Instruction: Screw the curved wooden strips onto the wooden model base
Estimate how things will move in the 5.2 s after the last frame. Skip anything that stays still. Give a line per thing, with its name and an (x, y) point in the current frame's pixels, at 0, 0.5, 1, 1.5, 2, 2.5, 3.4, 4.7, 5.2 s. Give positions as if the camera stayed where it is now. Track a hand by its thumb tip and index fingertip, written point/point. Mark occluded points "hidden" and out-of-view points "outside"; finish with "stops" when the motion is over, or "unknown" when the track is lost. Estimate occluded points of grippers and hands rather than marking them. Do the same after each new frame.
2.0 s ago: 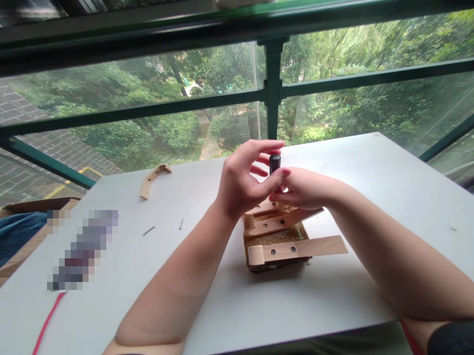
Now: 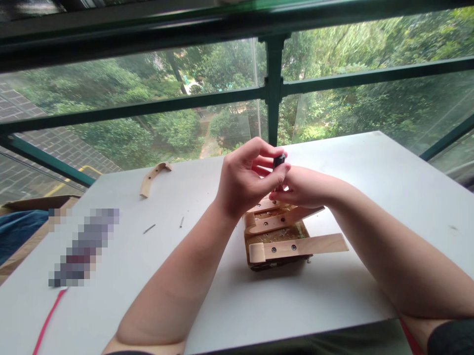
left hand: (290, 170)/(282, 156) (290, 170)/(281, 157) (288, 169)/(278, 154) (290, 171)/(287, 155) (285, 169)/(281, 154) (277, 169)/(279, 155) (286, 168)/(283, 152) (296, 177)/(290, 153) (296, 177)/(283, 159)
right hand: (273, 196)/(265, 190) (272, 196)/(267, 193) (279, 197)/(277, 198) (279, 194)/(283, 196) (275, 196)/(283, 196) (280, 193)/(273, 196) (276, 190)/(280, 194) unknown

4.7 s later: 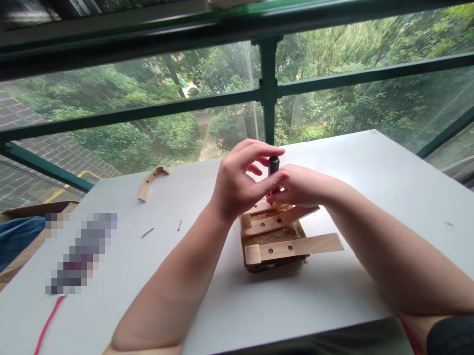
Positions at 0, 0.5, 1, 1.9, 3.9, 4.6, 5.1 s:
left hand: (289, 178)/(283, 154) (290, 178)/(276, 160) (273, 172)/(276, 158) (275, 166)/(282, 157) (284, 177)/(292, 168) (281, 175)/(299, 166) (272, 170)/(285, 158)

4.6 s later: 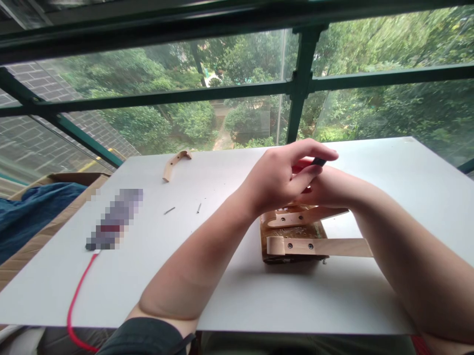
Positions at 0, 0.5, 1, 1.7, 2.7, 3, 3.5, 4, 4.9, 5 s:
small black-handled screwdriver: (310, 173) (303, 171) (297, 172) (300, 170) (299, 169) (299, 168) (302, 169) stops
left hand: (317, 170)/(341, 162) (306, 164)/(324, 153) (311, 160)/(315, 151) (319, 166)/(314, 154) (314, 165)/(314, 155) (312, 164)/(316, 154) (310, 165)/(319, 155) (309, 166)/(319, 153) (317, 168)/(319, 156) (318, 169)/(319, 157)
right hand: (298, 194)/(284, 180) (303, 188)/(300, 192) (296, 181)/(292, 188) (292, 180)/(303, 192) (288, 181)/(300, 191) (288, 181)/(298, 192) (294, 191)/(302, 193) (303, 193)/(302, 195) stops

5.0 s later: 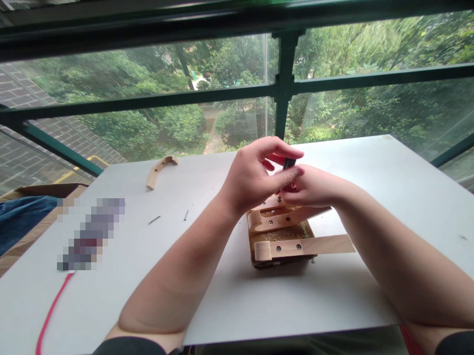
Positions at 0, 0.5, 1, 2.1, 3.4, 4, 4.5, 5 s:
left hand: (299, 170)/(299, 159) (294, 167)/(296, 149) (288, 167)/(292, 154) (286, 165)/(288, 158) (293, 166)/(291, 159) (290, 166)/(307, 154) (291, 168)/(307, 156) (288, 167)/(307, 155)
right hand: (288, 194)/(289, 195) (284, 195)/(282, 194) (287, 194)/(292, 195) (274, 186)/(278, 193) (280, 188)/(285, 195) (280, 190)/(284, 194) (275, 191)/(284, 196) (276, 190)/(280, 195)

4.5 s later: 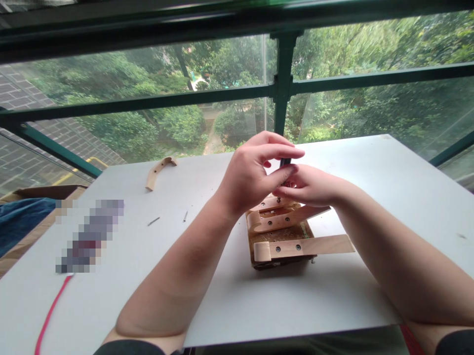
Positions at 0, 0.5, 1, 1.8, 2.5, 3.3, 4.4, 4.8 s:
left hand: (290, 169)/(305, 157) (286, 167)/(306, 155) (290, 167)/(301, 155) (286, 165)/(303, 156) (288, 167)/(305, 153) (286, 167)/(307, 154) (287, 167)/(289, 154) (290, 167)/(287, 156)
right hand: (274, 191)/(283, 196) (275, 190)/(279, 195) (279, 192)/(281, 196) (271, 190)/(279, 196) (273, 188)/(282, 195) (274, 190)/(282, 195) (286, 191)/(292, 193) (284, 192)/(294, 192)

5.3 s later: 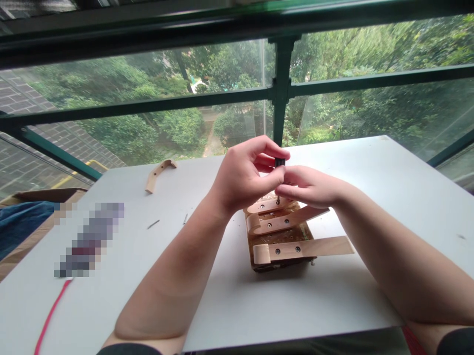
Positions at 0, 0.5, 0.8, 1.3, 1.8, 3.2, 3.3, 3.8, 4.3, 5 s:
small black-handled screwdriver: (279, 175) (281, 177) (282, 177) (282, 180) (284, 176) (289, 175) (288, 177) (285, 182) (282, 179) (287, 182)
left hand: (284, 170)/(290, 160) (282, 166)/(291, 160) (283, 165)/(292, 163) (244, 196)/(247, 195) (251, 209)/(255, 205) (250, 207)/(260, 209) stops
right hand: (274, 192)/(280, 192) (286, 172)/(277, 166) (287, 171)/(280, 155) (286, 175)/(273, 168) (279, 175)/(283, 170) (279, 172)/(273, 157) (279, 172)/(272, 165) (297, 185)/(277, 178) (292, 178)/(271, 170) (284, 183)/(291, 184)

